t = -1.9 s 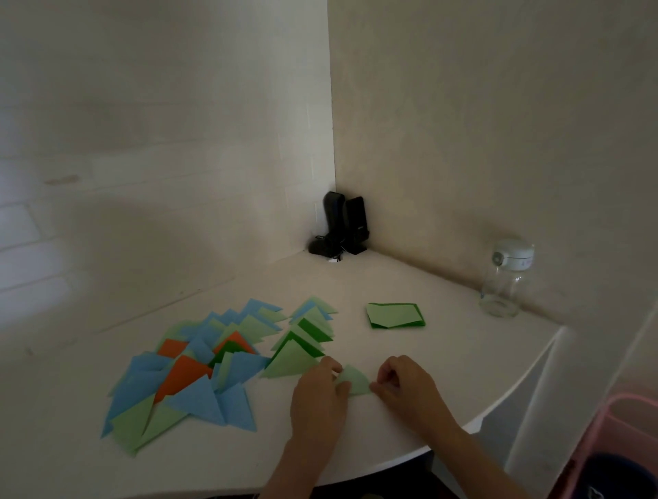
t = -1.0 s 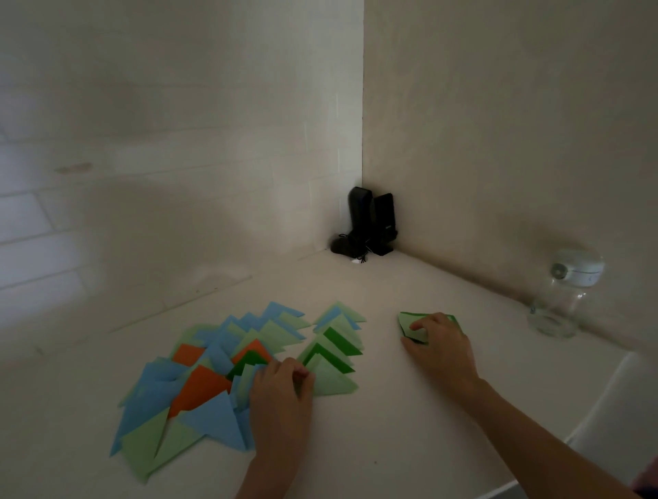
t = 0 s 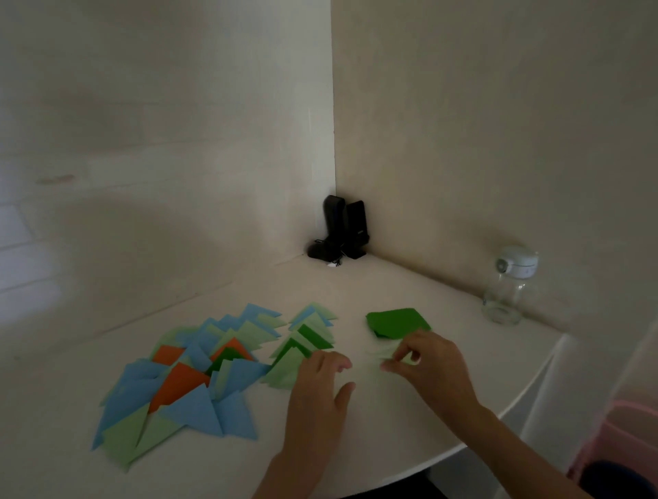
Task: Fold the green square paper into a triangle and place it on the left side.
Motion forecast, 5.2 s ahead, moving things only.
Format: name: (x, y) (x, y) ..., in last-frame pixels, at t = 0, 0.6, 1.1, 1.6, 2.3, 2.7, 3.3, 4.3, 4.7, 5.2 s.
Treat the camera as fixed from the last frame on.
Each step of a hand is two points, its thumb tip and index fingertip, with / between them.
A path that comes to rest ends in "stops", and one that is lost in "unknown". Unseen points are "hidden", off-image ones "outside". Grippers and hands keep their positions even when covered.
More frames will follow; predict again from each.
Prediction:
light green paper sheet: (388, 356) (387, 373) (386, 371) (384, 375) (384, 380) (386, 379) (382, 374) (383, 376) (384, 386) (388, 389)
left hand: (352, 386)/(353, 368) (377, 395)/(372, 396) (383, 390)/(370, 392) (361, 392)/(367, 387) (364, 402)/(383, 383) (374, 414)/(384, 385) (376, 380)/(374, 383) (366, 383)/(369, 373) (355, 383)/(371, 382) (381, 416)/(377, 409)
right hand: (380, 368)/(398, 364) (385, 399)/(387, 396) (380, 395)/(394, 397) (386, 396)/(388, 380) (389, 386)/(388, 387) (389, 380)/(399, 391) (387, 396)/(388, 393) (390, 395)/(393, 371) (389, 370)/(388, 365) (399, 387)/(385, 378)

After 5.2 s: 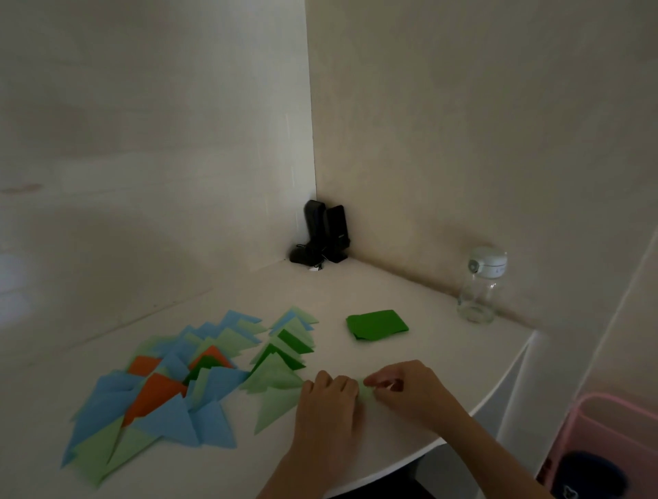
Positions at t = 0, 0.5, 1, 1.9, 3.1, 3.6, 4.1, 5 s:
light green paper sheet: (364, 390) (353, 391) (349, 388) (356, 392) (276, 400) (291, 390) (265, 401) (265, 401)
dark green paper sheet: (376, 324) (376, 324) (376, 324) (376, 324) (376, 324) (376, 324) (361, 324) (367, 364)
left hand: (359, 418)/(355, 410) (344, 394)/(335, 407) (352, 392)/(337, 387) (356, 391)/(345, 371) (269, 416)/(260, 400) (302, 396)/(301, 384) (345, 383)/(346, 380) (346, 390)/(352, 362)
right hand: (376, 388)/(363, 380) (363, 397)/(367, 390) (355, 387)/(366, 390) (370, 394)/(379, 389) (372, 384)/(386, 394) (370, 368)/(378, 369) (354, 334)/(359, 328) (362, 383)/(377, 375)

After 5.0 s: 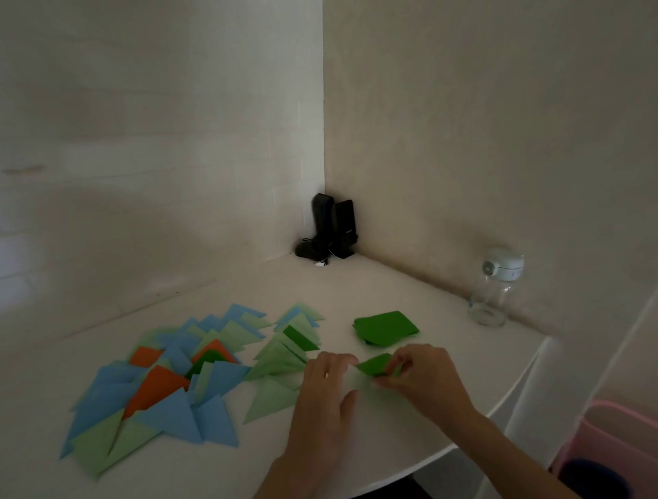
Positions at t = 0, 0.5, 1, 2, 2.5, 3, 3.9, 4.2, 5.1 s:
dark green paper sheet: (376, 365) (379, 381) (378, 381) (372, 386) (360, 389) (362, 386) (365, 388) (366, 391) (356, 397)
left hand: (354, 391)/(361, 363) (368, 404)/(362, 401) (370, 399)/(359, 400) (337, 415)/(363, 386) (350, 402)/(349, 407) (356, 395)/(351, 380) (343, 391)/(351, 391) (338, 398)/(356, 395) (349, 406)/(339, 412)
right hand: (370, 385)/(387, 377) (374, 400)/(380, 396) (371, 401)/(381, 384) (383, 391)/(387, 399) (372, 397)/(372, 399) (367, 398)/(378, 404) (375, 400)/(376, 379) (376, 372)/(376, 371) (371, 401)/(374, 397)

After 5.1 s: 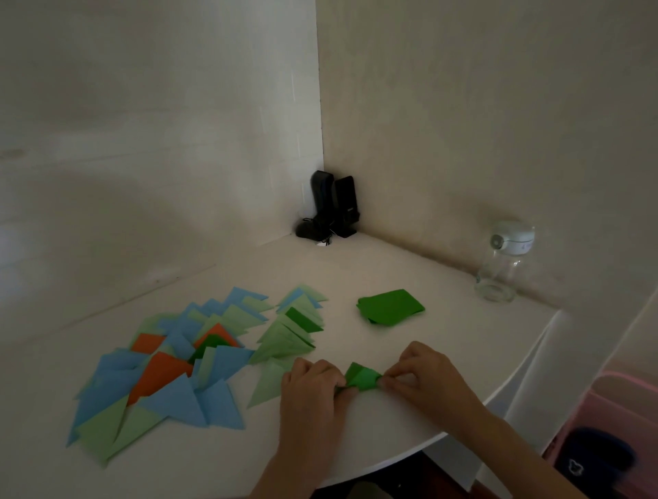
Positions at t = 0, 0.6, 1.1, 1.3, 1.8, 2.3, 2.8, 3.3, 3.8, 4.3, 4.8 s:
dark green paper sheet: (362, 378) (359, 376) (360, 378) (365, 376) (356, 370) (284, 384) (290, 385) (270, 391) stops
dark green paper sheet: (391, 307) (391, 307) (391, 307) (391, 307) (391, 307) (382, 306) (383, 305) (381, 353) (383, 353) (381, 356) (376, 358)
left hand: (354, 386)/(345, 393) (353, 384)/(343, 386) (334, 391)/(345, 385) (366, 390)/(353, 375) (340, 366)/(347, 355) (273, 388)/(271, 373) (277, 390)/(280, 364) (365, 385)/(370, 359) (372, 369)/(366, 374) (364, 373)/(363, 370) (339, 382)/(361, 362)
right hand: (377, 381)/(380, 377) (364, 380)/(386, 372) (381, 378)/(392, 372) (380, 377)/(391, 373) (378, 365)/(391, 360) (371, 328)/(379, 314) (385, 314)/(390, 310) (376, 379)/(376, 371) (376, 371)/(384, 373) (376, 374)/(379, 359) (375, 367)/(380, 366)

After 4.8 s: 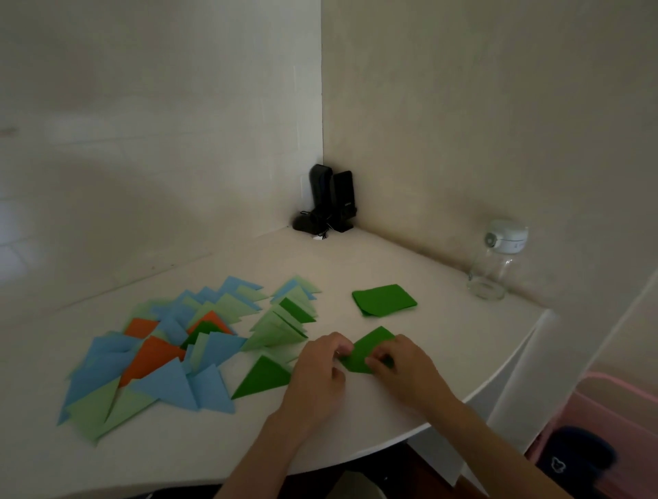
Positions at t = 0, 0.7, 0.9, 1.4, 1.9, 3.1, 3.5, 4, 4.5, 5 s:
dark green paper sheet: (367, 350) (362, 359) (359, 357) (360, 356) (362, 362) (354, 364) (355, 367) (356, 368) (355, 367) (272, 378)
left hand: (330, 372)/(352, 352) (350, 366)/(354, 356) (353, 362)/(349, 341) (348, 361)/(341, 341) (340, 355)/(351, 360) (348, 370)/(334, 380) (346, 368)/(331, 371) (329, 394)/(341, 369) (348, 361)/(348, 352) (268, 381)/(258, 375)
right hand: (366, 358)/(370, 357) (368, 381)/(371, 378) (365, 375)/(370, 374) (360, 373)/(377, 372) (372, 353)/(370, 343) (358, 367)/(377, 370) (367, 367)/(384, 363) (372, 364)/(385, 364) (367, 366)/(384, 365) (369, 322)/(380, 308)

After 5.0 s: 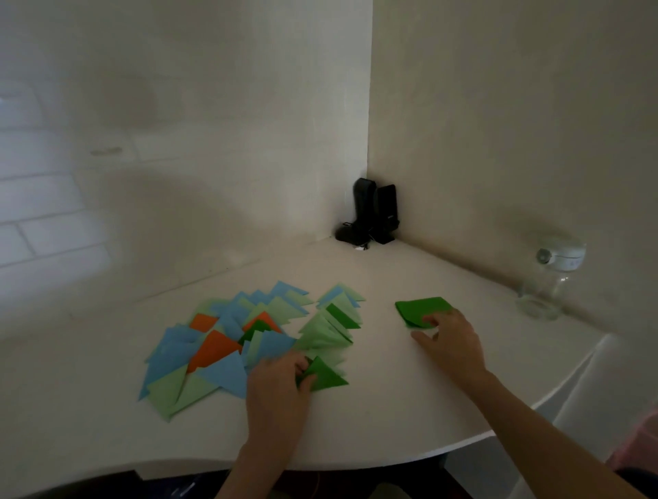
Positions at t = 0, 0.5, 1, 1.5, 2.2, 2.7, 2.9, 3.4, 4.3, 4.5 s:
dark green paper sheet: (422, 311) (420, 309) (430, 305) (415, 353) (416, 354) (414, 358) (414, 358) (413, 365) stops
left hand: (316, 380)/(309, 372) (355, 360)/(361, 337) (393, 360)/(400, 350) (400, 374)/(408, 357) (404, 379)/(403, 377) (379, 368)/(398, 364) (380, 377)/(401, 360) (399, 378)/(402, 381) (404, 369)/(388, 366) (398, 367)/(385, 362)
right hand: (413, 331)/(424, 318) (418, 319)/(420, 317) (425, 316)/(436, 317) (405, 381)/(416, 376) (410, 376)/(425, 379) (413, 374)/(413, 371) (409, 370)/(411, 373) (422, 385)/(424, 383) (409, 376)/(426, 385) (412, 379)/(434, 386)

